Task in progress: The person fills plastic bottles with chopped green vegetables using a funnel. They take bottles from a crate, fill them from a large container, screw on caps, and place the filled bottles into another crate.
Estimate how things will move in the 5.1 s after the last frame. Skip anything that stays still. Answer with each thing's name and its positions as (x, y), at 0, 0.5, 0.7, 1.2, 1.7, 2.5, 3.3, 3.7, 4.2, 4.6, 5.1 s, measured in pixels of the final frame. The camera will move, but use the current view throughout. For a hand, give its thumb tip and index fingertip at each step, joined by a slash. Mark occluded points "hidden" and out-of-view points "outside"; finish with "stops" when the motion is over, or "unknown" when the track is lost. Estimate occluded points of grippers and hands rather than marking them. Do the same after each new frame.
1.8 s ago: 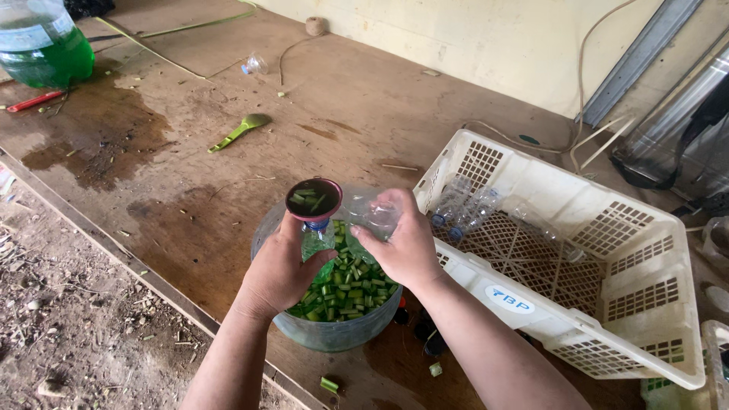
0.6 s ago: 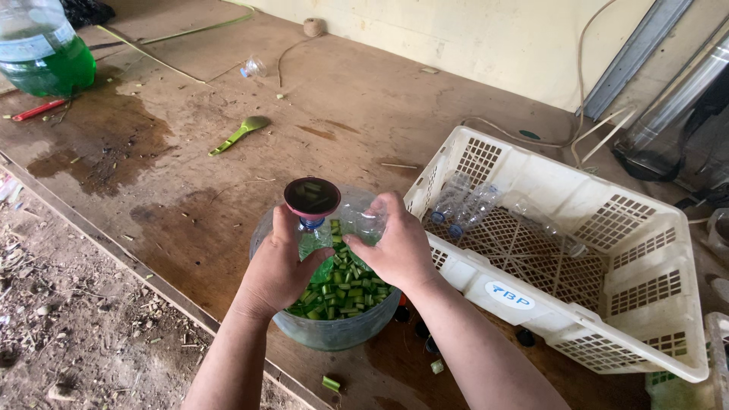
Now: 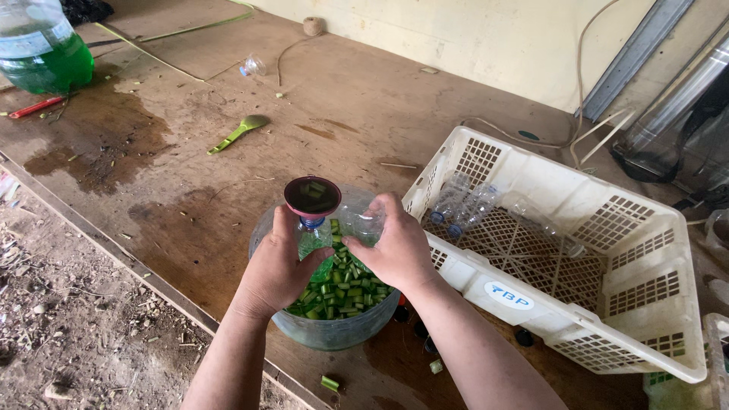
small clear plastic bottle: (314, 247) (314, 247) (314, 246) (306, 245) (302, 241) (300, 240) (297, 241) (299, 243) stops
purple funnel: (312, 197) (312, 197) (312, 197) (300, 193) (300, 194) (303, 198) (292, 194) (297, 198) (300, 197) (302, 198) (305, 201)
clear plastic scoop cup: (362, 221) (362, 222) (362, 222) (343, 241) (346, 276) (343, 283) (347, 251) (364, 202) (371, 201) (377, 196) (341, 184)
left hand: (331, 251)/(300, 202) (331, 251)/(299, 198) (331, 251)/(300, 200) (323, 245)/(292, 192) (320, 247)/(290, 198) (315, 245)/(287, 208) (315, 243)/(286, 200) (317, 247)/(288, 201) stops
right hand: (346, 239)/(374, 206) (346, 242)/(373, 208) (346, 243)/(373, 208) (350, 274)/(360, 227) (372, 280)/(344, 259) (336, 274)/(340, 277) (356, 276)/(334, 237) (370, 219)/(364, 178) (390, 212)/(376, 183) (376, 215)/(372, 172) (364, 192)/(342, 155)

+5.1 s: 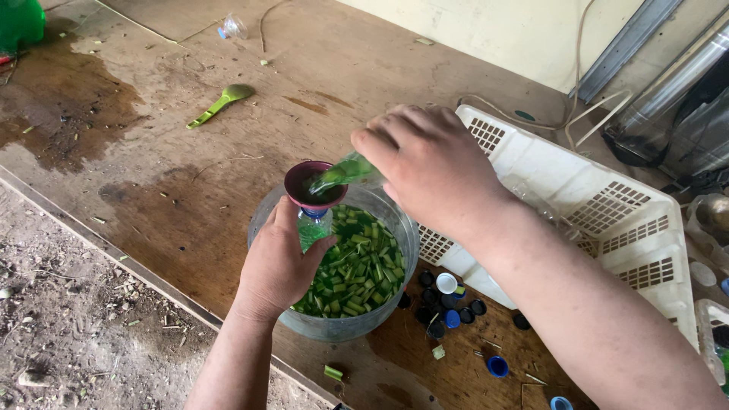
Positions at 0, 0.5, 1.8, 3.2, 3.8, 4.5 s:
clear plastic scoop cup: (359, 169) (360, 165) (360, 208) (354, 212) stops
right hand: (383, 177)/(361, 136) (383, 171)/(363, 131) (350, 226)/(370, 186) (350, 235)/(369, 192) (351, 238)/(369, 198) (348, 241)/(369, 201)

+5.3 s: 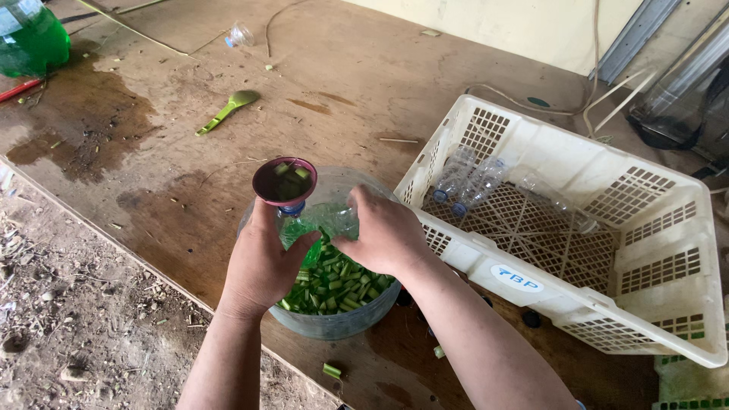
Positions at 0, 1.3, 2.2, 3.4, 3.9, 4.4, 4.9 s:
small clear plastic bottle: (298, 235) (287, 229) (285, 227) (290, 233) (290, 234) (291, 229) (295, 231)
clear plastic scoop cup: (338, 216) (349, 247) (342, 239) (331, 161) (336, 160) (357, 193) (354, 204)
left hand: (317, 234)/(285, 179) (303, 233)/(277, 194) (302, 232)/(269, 182) (306, 239)/(279, 196) (306, 240)/(279, 193) (309, 236)/(278, 186) (314, 233)/(283, 179)
right hand: (337, 244)/(357, 204) (344, 248)/(349, 248) (351, 258)/(328, 230) (353, 173)/(330, 127) (357, 171)/(337, 126) (349, 205)/(358, 170) (345, 224)/(357, 187)

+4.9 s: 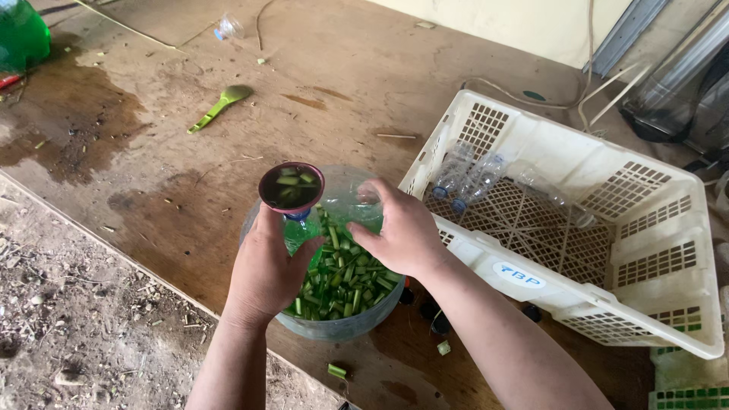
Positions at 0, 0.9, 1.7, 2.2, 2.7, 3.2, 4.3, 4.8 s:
clear plastic scoop cup: (359, 208) (357, 209) (356, 209) (356, 209) (356, 209) (367, 202) (355, 156) (353, 160)
right hand: (351, 228)/(362, 191) (349, 229)/(363, 193) (348, 229)/(362, 193) (347, 228)/(362, 192) (347, 228)/(364, 193) (354, 218)/(369, 191) (365, 183)/(341, 144) (358, 181)/(340, 150)

